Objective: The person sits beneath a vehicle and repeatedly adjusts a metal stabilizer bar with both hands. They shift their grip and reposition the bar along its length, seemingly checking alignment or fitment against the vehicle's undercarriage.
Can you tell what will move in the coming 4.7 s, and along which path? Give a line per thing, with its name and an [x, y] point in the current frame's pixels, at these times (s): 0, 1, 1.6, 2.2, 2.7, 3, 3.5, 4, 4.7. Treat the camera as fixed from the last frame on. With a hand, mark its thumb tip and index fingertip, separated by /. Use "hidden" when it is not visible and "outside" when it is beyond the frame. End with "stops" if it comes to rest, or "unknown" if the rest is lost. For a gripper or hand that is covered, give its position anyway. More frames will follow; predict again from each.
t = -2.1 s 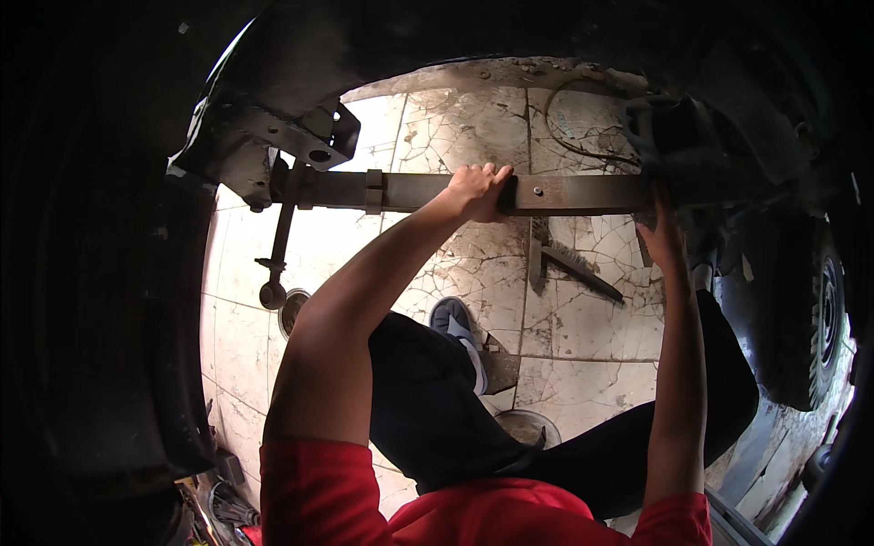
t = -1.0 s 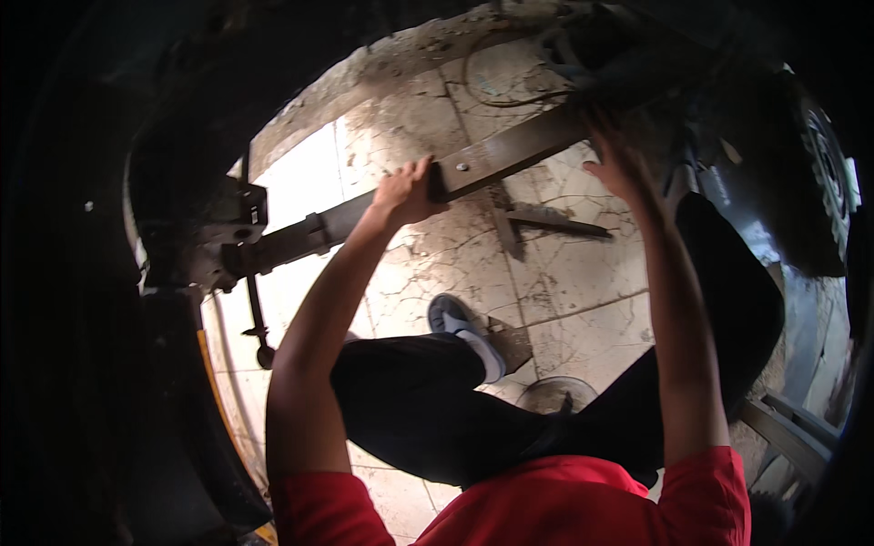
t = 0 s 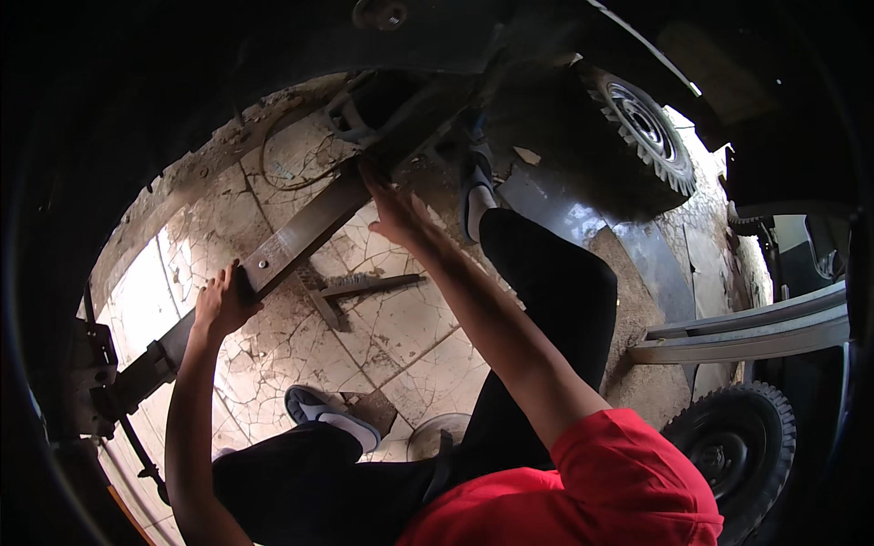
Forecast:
left hand: [259, 309]/[233, 261] [255, 308]/[232, 255] [272, 307]/[238, 261] [274, 301]/[243, 255] [275, 303]/[241, 257] [273, 304]/[241, 259] [273, 305]/[241, 261] [272, 306]/[240, 261] [264, 308]/[234, 260]
right hand: [370, 223]/[365, 157] [347, 192]/[352, 154] [376, 213]/[360, 162] [389, 208]/[372, 159] [393, 208]/[376, 161] [393, 214]/[372, 166] [391, 217]/[372, 166] [391, 218]/[373, 169] [380, 220]/[366, 165]

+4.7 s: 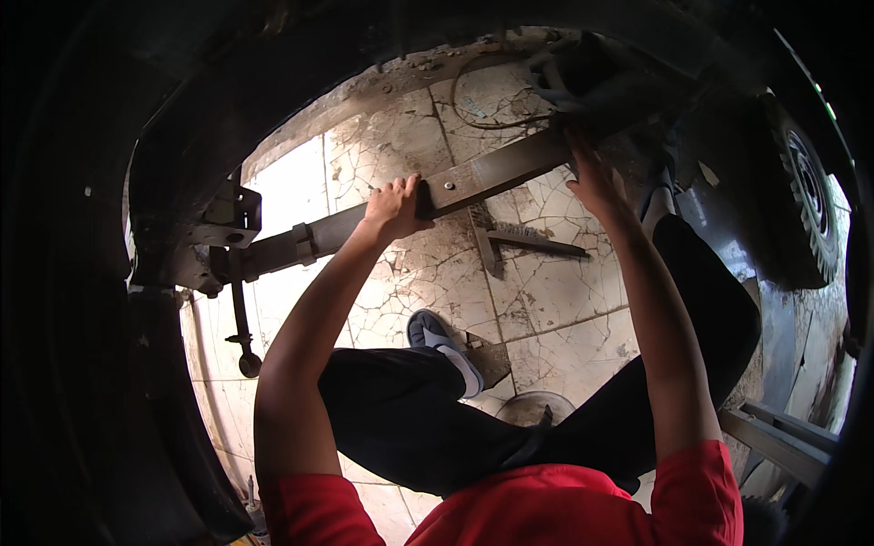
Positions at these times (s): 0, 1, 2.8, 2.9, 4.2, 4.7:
left hand: [430, 228]/[413, 175] [433, 229]/[417, 171] [486, 212]/[470, 206] [487, 217]/[470, 211] [421, 229]/[413, 172] [421, 229]/[420, 167]

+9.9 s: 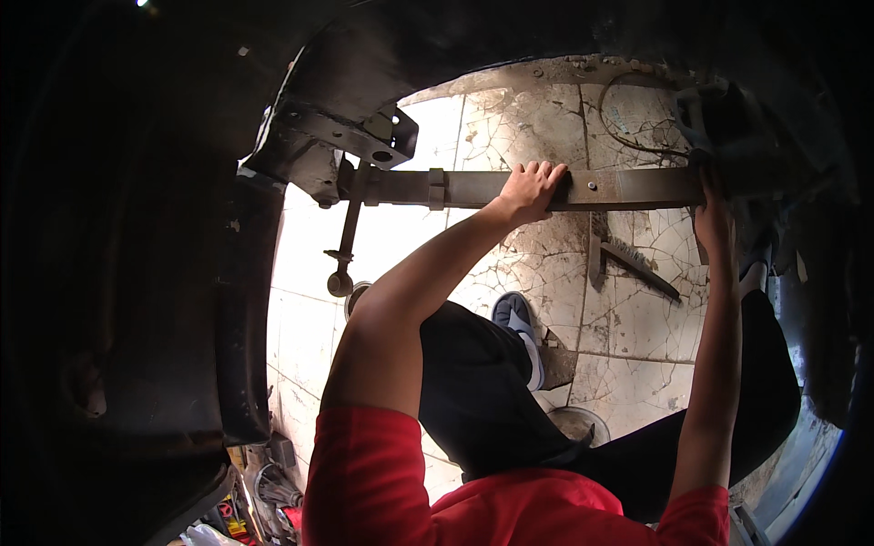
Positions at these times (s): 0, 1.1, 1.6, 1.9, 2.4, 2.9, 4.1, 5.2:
small dark brown piece of sandpaper: [703, 164] [712, 179] [712, 181] [715, 184] [713, 183] [715, 183] [714, 181] [706, 173]
right hand: [704, 205]/[703, 162] [717, 217]/[716, 180] [707, 216]/[715, 186] [705, 216]/[715, 187] [706, 202]/[712, 182] [709, 203]/[714, 189] [702, 193]/[705, 178] [689, 199]/[708, 177]

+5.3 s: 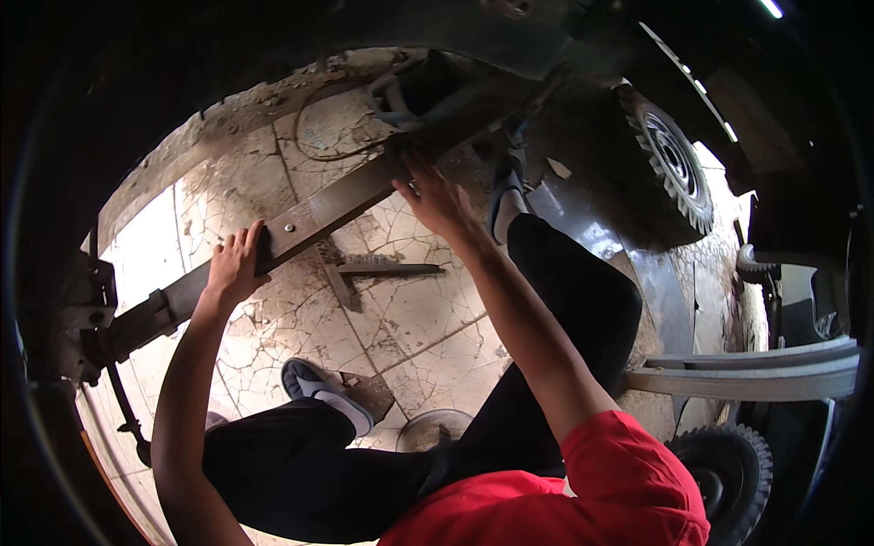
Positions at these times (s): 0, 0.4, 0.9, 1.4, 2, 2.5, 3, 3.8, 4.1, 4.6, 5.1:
small dark brown piece of sandpaper: [402, 147] [409, 156] [402, 152] [407, 153] [408, 154] [408, 155] [406, 151] [409, 149] [403, 145] [399, 196] [380, 169]
left hand: [266, 281]/[259, 219] [262, 281]/[257, 218] [259, 280]/[254, 216] [263, 281]/[257, 217] [264, 279]/[259, 218] [266, 281]/[259, 218] [266, 280]/[259, 217] [267, 279]/[260, 217] [268, 279]/[260, 217] [315, 248]/[305, 176] [379, 196]/[368, 179]
right hand: [396, 182]/[409, 151] [395, 190]/[412, 155] [392, 191]/[412, 152] [397, 192]/[411, 155] [399, 194]/[413, 159] [403, 196]/[415, 159] [398, 192]/[413, 156] [399, 189]/[413, 150] [408, 168]/[411, 157] [427, 194]/[424, 205] [442, 160]/[443, 133]

